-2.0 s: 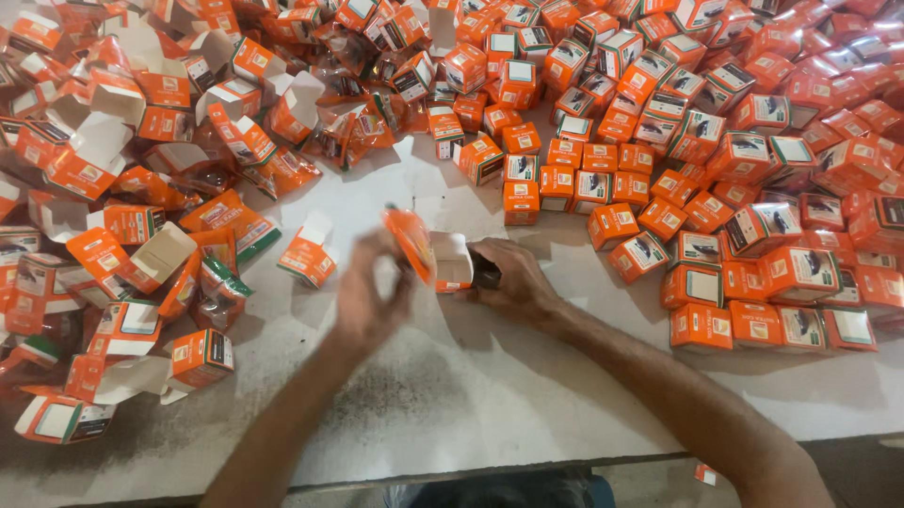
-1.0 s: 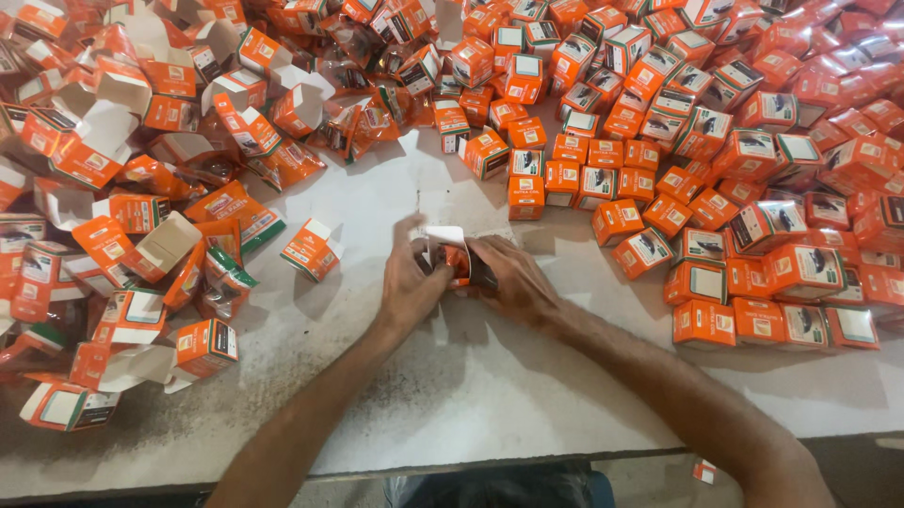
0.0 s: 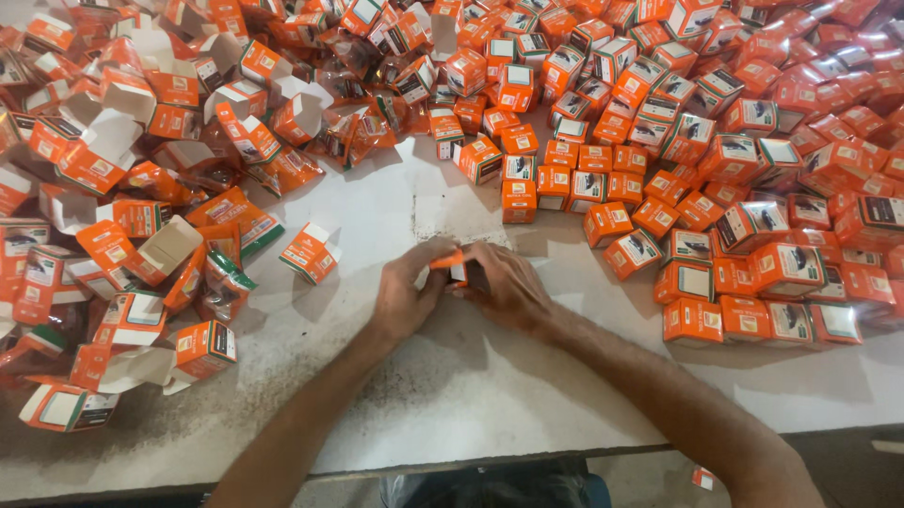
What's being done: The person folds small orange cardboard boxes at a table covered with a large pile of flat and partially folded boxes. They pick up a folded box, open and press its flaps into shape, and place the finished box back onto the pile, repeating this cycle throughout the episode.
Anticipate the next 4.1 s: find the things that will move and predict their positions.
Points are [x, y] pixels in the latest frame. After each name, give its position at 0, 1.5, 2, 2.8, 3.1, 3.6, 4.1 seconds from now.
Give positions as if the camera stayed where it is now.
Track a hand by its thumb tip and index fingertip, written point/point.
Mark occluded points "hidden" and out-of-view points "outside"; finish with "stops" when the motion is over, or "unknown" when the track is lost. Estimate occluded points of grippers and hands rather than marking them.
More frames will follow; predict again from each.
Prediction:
orange cardboard box: [452, 267] [590, 145] stops
orange cardboard box: [309, 254] [459, 255] [454, 258] stops
orange plastic packet: [288, 169] [280, 166] [373, 224] [457, 255] [454, 269] [452, 260] [448, 256]
left hand: [438, 272]/[452, 246] [338, 179]/[327, 149] [374, 236]/[362, 204] [450, 261]/[452, 250] [447, 260]/[432, 232] [450, 274]/[450, 243] [444, 268]/[449, 253]
right hand: [458, 291]/[471, 258] [462, 278]/[464, 236] [457, 285]/[458, 241] [457, 290]/[453, 248] [452, 296]/[456, 249] [459, 288]/[463, 238] [461, 289]/[455, 251]

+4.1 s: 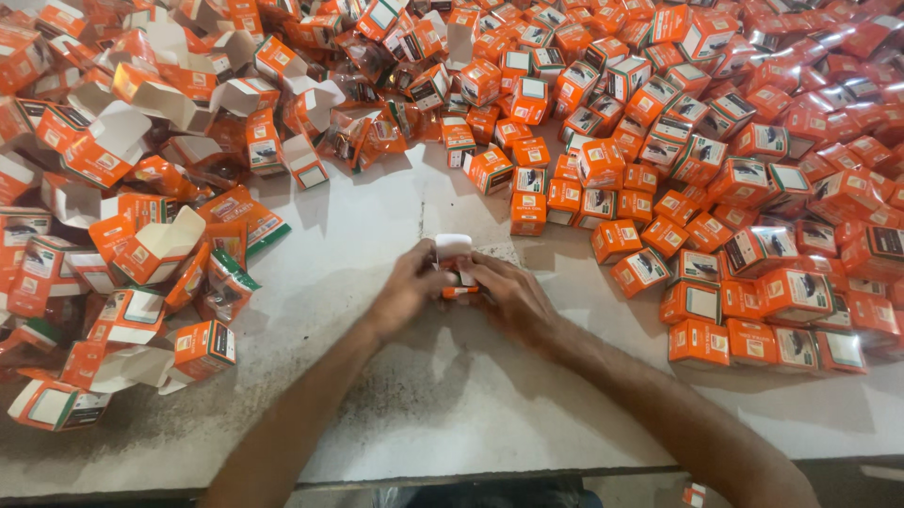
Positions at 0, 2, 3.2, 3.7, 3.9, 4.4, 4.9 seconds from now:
orange cardboard box: [456, 270] [579, 158] stops
orange cardboard box: [304, 161] [472, 255] [465, 269] [450, 272] [449, 273] [459, 281] [468, 279]
orange plastic packet: [343, 137] hidden [467, 275] [448, 272] [447, 274] hidden hidden
left hand: [449, 278]/[454, 262] [384, 157]/[373, 105] [452, 274]/[445, 248] [447, 268]/[447, 255] [431, 267]/[443, 260] [445, 304]/[455, 271] [451, 297]/[452, 286]
right hand: [464, 300]/[461, 261] [465, 284]/[479, 233] [464, 304]/[463, 254] [471, 301]/[455, 259] [468, 302]/[456, 268] [469, 302]/[472, 268] [463, 302]/[471, 264]

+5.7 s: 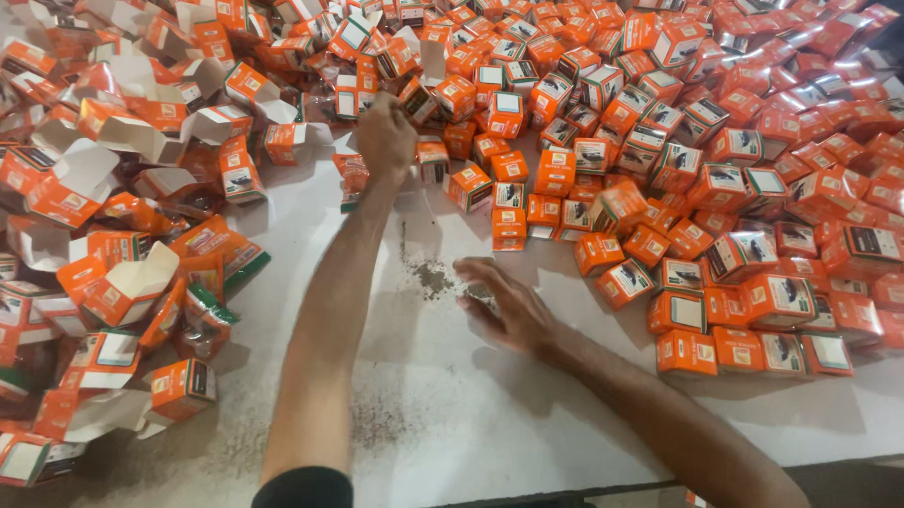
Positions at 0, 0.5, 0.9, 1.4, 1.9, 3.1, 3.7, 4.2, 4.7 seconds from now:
orange cardboard box: [415, 99] [412, 113] [444, 256] [420, 359] [454, 301] [448, 291] [441, 291] [445, 299] [457, 298]
orange plastic packet: [350, 178] [350, 178] [350, 178] [351, 194] [420, 316] [434, 313] [424, 308] hidden hidden
orange cardboard box: [432, 158] [448, 192] [462, 220] [418, 235] stops
left hand: [410, 106]/[393, 89] [437, 115]/[409, 85] [431, 256]/[423, 218] [368, 216]/[368, 182] [413, 313]/[412, 304] [443, 297]/[445, 281] [433, 296]/[435, 285] [436, 301]/[438, 280] [444, 319]/[441, 306]
right hand: [460, 303]/[462, 264] [466, 280]/[465, 246] [463, 293]/[459, 245] [432, 369]/[416, 323] [448, 330]/[458, 297] [452, 329]/[450, 284] [454, 325]/[447, 284] [450, 324]/[461, 298] [453, 322]/[471, 282]

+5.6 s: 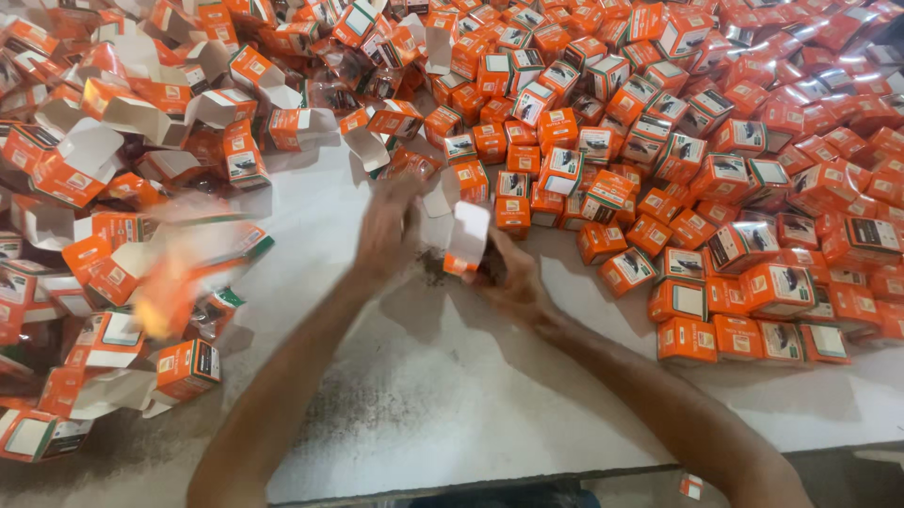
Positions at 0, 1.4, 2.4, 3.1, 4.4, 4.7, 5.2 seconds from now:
orange cardboard box: [466, 243] [444, 273] [445, 280] [457, 282] hidden hidden hidden
orange plastic packet: [411, 164] [447, 272] [445, 279] hidden hidden hidden hidden
orange cardboard box: [468, 181] [468, 181] [468, 181] [468, 181] [473, 261] [474, 273] [453, 268]
orange plastic packet: hidden hidden hidden hidden hidden [407, 88] [369, 171]
left hand: [420, 212]/[424, 178] [441, 270]/[431, 238] [440, 277]/[446, 254] [448, 301]/[441, 289] [429, 100]/[413, 93] [435, 107]/[404, 54] [386, 198]/[393, 144]
right hand: [467, 273]/[472, 226] [455, 308]/[452, 261] [458, 305]/[455, 278] [455, 307]/[474, 267] [457, 288]/[483, 227] [454, 300]/[477, 236] [457, 296]/[464, 235]

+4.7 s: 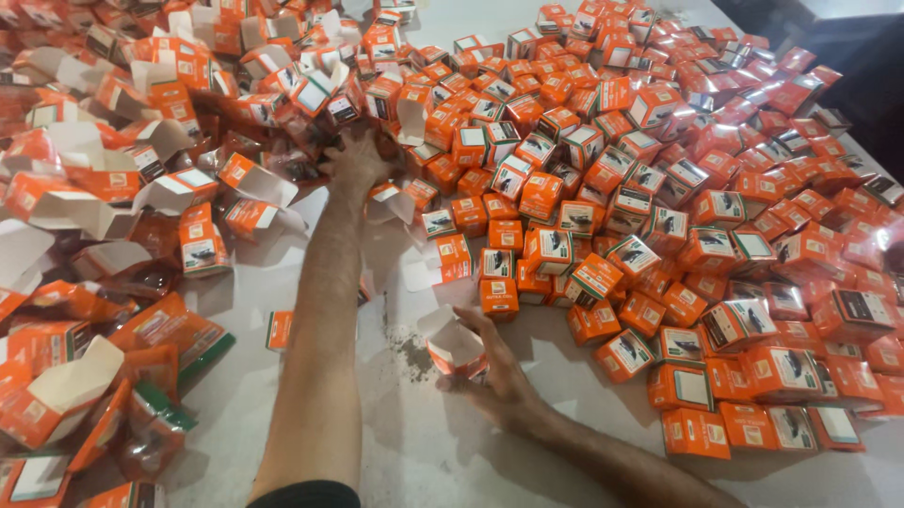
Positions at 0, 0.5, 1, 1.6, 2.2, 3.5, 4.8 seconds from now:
orange cardboard box: [458, 349] [435, 346] [434, 349] [447, 355] [433, 348] [455, 362] hidden
orange plastic packet: [379, 152] [341, 239] [338, 242] [451, 370] [435, 355] hidden hidden
orange plastic packet: hidden [369, 240] [370, 265] [370, 265] [370, 265] [370, 265] [366, 238]
orange cardboard box: hidden hidden hidden [268, 378] [268, 378] [268, 378] [440, 356]
left hand: [407, 171]/[374, 120] [359, 266]/[365, 210] [364, 260]/[347, 244] [445, 383]/[449, 363] [428, 338]/[432, 328] [439, 387]/[438, 375] [388, 254]/[383, 233]
right hand: [438, 383]/[459, 309] [441, 377]/[445, 308] [440, 385]/[441, 336] [444, 387]/[445, 343] [442, 389]/[444, 343] [446, 386]/[459, 334] [447, 385]/[441, 338]

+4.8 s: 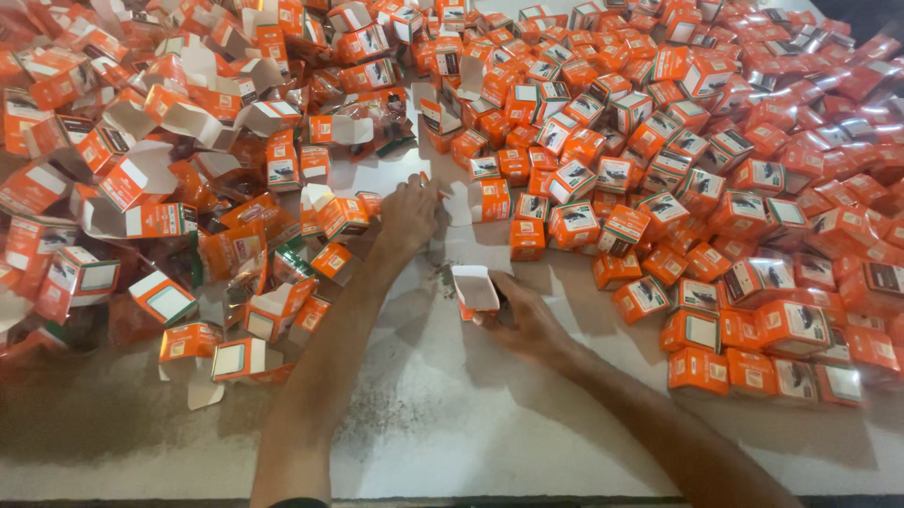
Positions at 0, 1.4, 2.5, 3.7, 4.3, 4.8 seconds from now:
orange plastic packet: [420, 188] [473, 292] [473, 291] hidden hidden hidden
orange cardboard box: [475, 292] [471, 288] [473, 291] [514, 251] [565, 257] hidden
pile of closed orange boxes: [695, 190] [695, 190] [695, 190] [737, 198] [730, 202] [730, 185]
left hand: [437, 205]/[434, 186] [471, 285]/[470, 266] [467, 289]/[474, 268] [479, 300]/[478, 257] [588, 333]/[545, 226] [634, 285]/[580, 190]
right hand: [477, 320]/[477, 278] [475, 324]/[488, 274] [473, 318]/[487, 293] [504, 268]/[519, 223] [675, 404]/[801, 360] [665, 347]/[804, 291]

